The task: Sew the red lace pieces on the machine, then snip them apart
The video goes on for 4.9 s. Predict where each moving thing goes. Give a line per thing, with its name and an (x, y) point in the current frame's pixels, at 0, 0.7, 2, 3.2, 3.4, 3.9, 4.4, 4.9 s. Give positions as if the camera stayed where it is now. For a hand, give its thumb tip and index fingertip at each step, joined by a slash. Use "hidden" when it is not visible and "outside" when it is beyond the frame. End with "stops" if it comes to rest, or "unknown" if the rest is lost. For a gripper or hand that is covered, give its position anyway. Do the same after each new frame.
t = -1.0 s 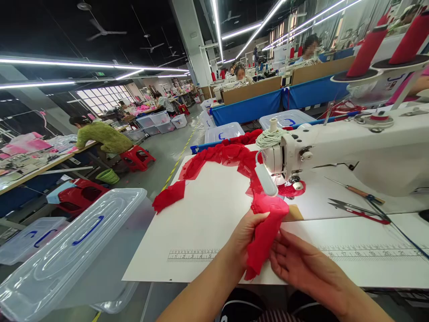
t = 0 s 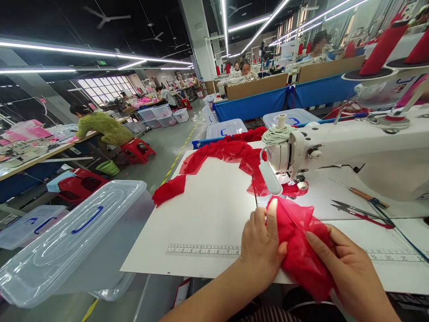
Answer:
red lace piece: (302, 243) (290, 246) (294, 260) (301, 235) (293, 233) (295, 217) (306, 248) (311, 248)
left hand: (283, 237)/(279, 213) (288, 223)/(289, 218) (283, 209)/(290, 216) (289, 218)/(302, 259) (288, 216)/(298, 235) (282, 216)/(296, 217) (273, 226)/(270, 238) (290, 227)/(285, 213)
right hand: (305, 233)/(304, 235) (313, 229)/(312, 239) (301, 232)/(294, 228) (317, 261)/(309, 251) (310, 268)/(303, 261) (311, 199)/(296, 204) (320, 227)/(316, 232) (328, 220)/(325, 218)

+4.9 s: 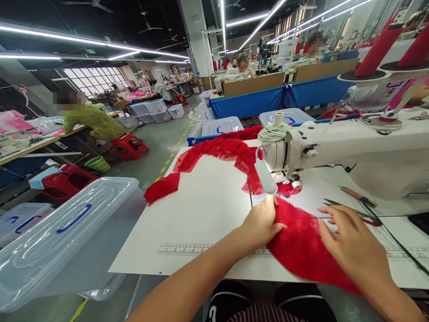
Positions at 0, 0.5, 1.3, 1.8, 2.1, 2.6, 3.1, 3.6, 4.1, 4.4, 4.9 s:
red lace piece: (304, 246) (303, 246) (298, 248) (303, 247) (298, 247) (297, 236) (298, 239) (299, 239) (296, 241) (296, 239) (297, 234)
left hand: (284, 225)/(279, 212) (281, 226)/(282, 220) (285, 208)/(276, 223) (282, 230)/(282, 221) (280, 215)/(277, 222) (270, 214)/(276, 210) (260, 205)/(258, 210) (266, 207)/(268, 209) (262, 210)/(272, 203) (259, 209)/(274, 201) (264, 204)/(273, 197)
right hand: (320, 219)/(317, 217) (310, 218)/(312, 226) (298, 222)/(298, 222) (312, 221)/(313, 230) (296, 229)/(296, 235) (284, 234)/(285, 244) (284, 210)/(272, 210) (286, 210)/(270, 203) (288, 207)/(274, 204) (288, 207)/(275, 206) (289, 203)/(276, 204)

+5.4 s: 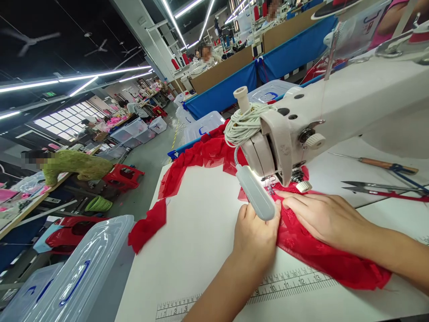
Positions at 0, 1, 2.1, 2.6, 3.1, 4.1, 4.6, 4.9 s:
red lace piece: (320, 250) (319, 245) (312, 230) (313, 236) (309, 237) (302, 229) stops
left hand: (265, 214)/(275, 205) (305, 240)/(285, 212) (300, 238)/(279, 203) (290, 227)/(277, 228) (314, 252)/(282, 210) (297, 234)/(279, 206) (292, 231)/(282, 222) (298, 236)/(282, 206)
right hand: (300, 206)/(283, 206) (313, 210)/(285, 204) (295, 196)/(292, 205) (307, 212)/(287, 215) (302, 217)/(298, 223) (298, 212)/(295, 217) (297, 210)/(282, 207) (301, 210)/(285, 213)

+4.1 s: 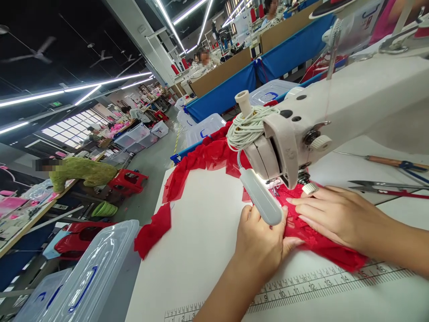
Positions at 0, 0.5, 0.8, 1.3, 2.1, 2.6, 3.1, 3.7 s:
red lace piece: (310, 232) (312, 232) (311, 231) (310, 229) (307, 196) (305, 195) stops
left hand: (305, 237)/(285, 208) (299, 234)/(289, 224) (307, 239)/(288, 208) (274, 223)/(282, 229) (282, 211)/(282, 213) (281, 216)/(281, 209) (282, 200)/(281, 204) (282, 204)/(281, 209)
right hand: (305, 214)/(302, 219) (304, 212)/(288, 209) (309, 212)/(291, 215) (310, 254)/(290, 225) unknown

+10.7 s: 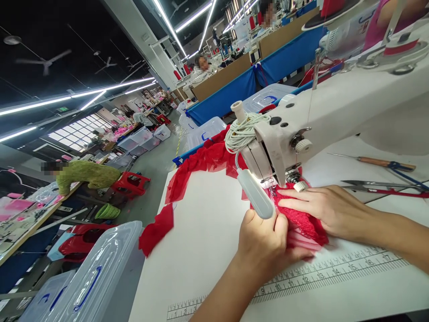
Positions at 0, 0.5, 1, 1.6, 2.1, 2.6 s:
red lace piece: (300, 222) (290, 205) (291, 211) (287, 203) (286, 200) (285, 203)
left hand: (312, 239)/(284, 229) (266, 217)/(280, 211) (282, 217)/(285, 227) (276, 209)/(272, 228) (268, 204)/(264, 221) (263, 215)/(273, 231)

